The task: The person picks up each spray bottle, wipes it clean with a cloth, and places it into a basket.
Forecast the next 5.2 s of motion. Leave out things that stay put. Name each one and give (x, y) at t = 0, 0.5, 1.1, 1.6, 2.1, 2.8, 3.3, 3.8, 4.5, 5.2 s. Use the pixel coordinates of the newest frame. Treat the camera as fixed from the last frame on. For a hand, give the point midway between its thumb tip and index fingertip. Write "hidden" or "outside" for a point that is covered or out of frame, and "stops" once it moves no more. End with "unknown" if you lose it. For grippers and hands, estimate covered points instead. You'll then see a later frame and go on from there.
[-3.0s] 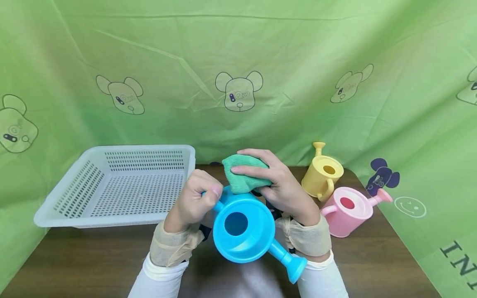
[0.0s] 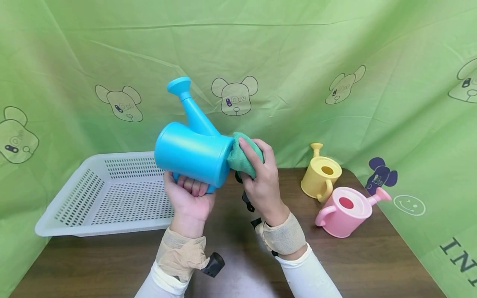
blue watering can: (194, 154) (184, 151) (193, 147) (195, 151) (148, 154) (161, 185) (170, 193) (168, 194) (164, 193) (169, 188)
green cleaning cloth: (245, 155) (235, 161) (239, 162) (251, 154) (255, 153) (259, 152) (260, 152) (269, 149) (271, 147) (327, 142)
left hand: (181, 176) (175, 176) (169, 174) (165, 176) (115, 167) (151, 186) (162, 202) (157, 207) (160, 211) (208, 179)
right hand: (247, 154) (238, 161) (241, 161) (253, 154) (259, 151) (262, 150) (263, 150) (276, 140) (279, 138) (339, 135)

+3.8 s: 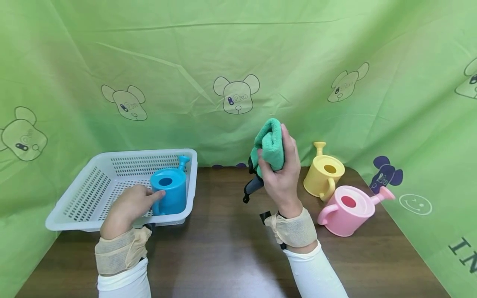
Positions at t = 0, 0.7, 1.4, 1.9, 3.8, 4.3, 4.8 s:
pink watering can: (350, 211) (350, 211) (350, 211) (350, 211) (348, 208) (336, 201) (285, 165)
green cleaning cloth: (269, 147) (271, 145) (327, 140) (420, 154) hidden hidden outside
left hand: (160, 204) (163, 208) (210, 177) (305, 202) (335, 208) (319, 194) (261, 167)
right hand: (276, 138) (279, 137) (339, 133) (432, 148) unknown

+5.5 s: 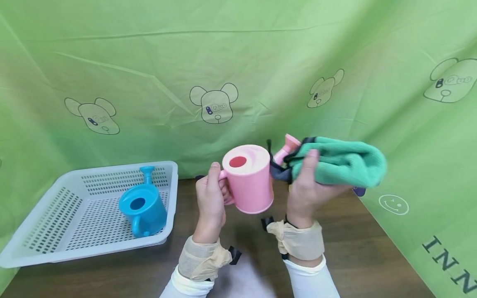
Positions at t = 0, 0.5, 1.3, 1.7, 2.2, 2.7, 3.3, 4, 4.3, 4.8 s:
pink watering can: (248, 179) (225, 165) (212, 161) (200, 158) (187, 155) (181, 153) (194, 155) (190, 155) (185, 153) (175, 150)
green cleaning cloth: (337, 163) (264, 147) (241, 153) (234, 158) (230, 164) (229, 164) (230, 161) (222, 163) (218, 166) (213, 169)
left hand: (223, 179) (203, 174) (190, 172) (179, 170) (167, 171) (163, 172) (183, 171) (183, 170) (181, 169) (171, 171)
right hand: (341, 152) (264, 146) (248, 159) (241, 165) (237, 170) (236, 171) (239, 167) (231, 171) (227, 174) (221, 178)

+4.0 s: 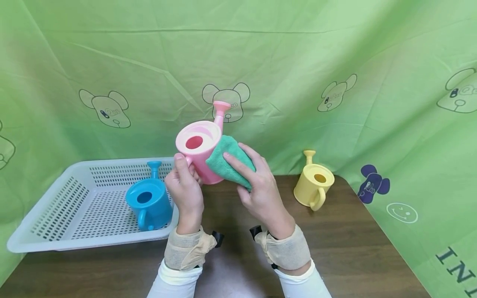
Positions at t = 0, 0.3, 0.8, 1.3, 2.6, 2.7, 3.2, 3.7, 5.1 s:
pink watering can: (200, 151) (195, 149) (186, 145) (181, 144) (193, 155) (195, 156) (204, 157) (206, 159) (197, 164)
green cleaning cloth: (230, 161) (226, 164) (220, 167) (219, 168) (241, 161) (242, 160) (249, 157) (254, 153) (252, 164)
left hand: (192, 166) (190, 165) (180, 166) (169, 167) (161, 167) (163, 168) (175, 171) (177, 172) (161, 174)
right hand: (239, 170) (234, 173) (229, 176) (228, 177) (248, 167) (249, 166) (256, 161) (261, 158) (255, 168)

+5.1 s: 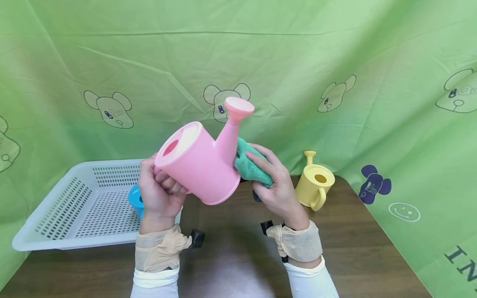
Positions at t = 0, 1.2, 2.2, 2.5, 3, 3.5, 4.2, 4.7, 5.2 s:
pink watering can: (199, 163) (209, 180) (201, 166) (199, 166) (204, 168) (200, 168) (192, 153) (187, 149) (191, 150)
green cleaning cloth: (253, 163) (253, 157) (285, 147) (290, 146) (285, 146) (286, 146) (257, 156) (245, 161) (246, 157)
left hand: (164, 173) (179, 164) (166, 167) (169, 167) (174, 171) (169, 172) (157, 169) (164, 171) (175, 170)
right hand: (255, 167) (262, 166) (290, 152) (297, 150) (293, 152) (294, 152) (266, 162) (253, 168) (253, 164)

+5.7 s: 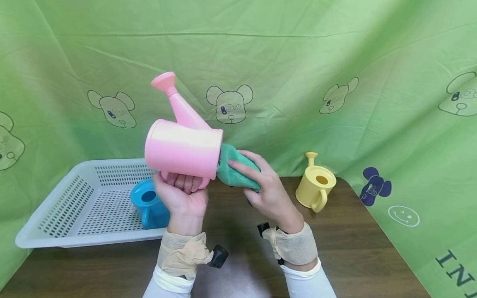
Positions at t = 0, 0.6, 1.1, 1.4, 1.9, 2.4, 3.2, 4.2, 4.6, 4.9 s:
pink watering can: (184, 150) (191, 146) (200, 152) (201, 156) (209, 167) (217, 176) (197, 165) (221, 211) (233, 226) (244, 237)
green cleaning cloth: (238, 168) (241, 165) (245, 162) (254, 159) (252, 160) (251, 162) (244, 168) (273, 170) (265, 179) (258, 175)
left hand: (173, 174) (167, 170) (177, 171) (182, 176) (207, 186) (214, 185) (183, 179) (183, 204) (199, 213) (213, 220)
right hand: (243, 175) (249, 173) (254, 168) (260, 166) (262, 165) (258, 168) (252, 174) (279, 179) (274, 187) (265, 183)

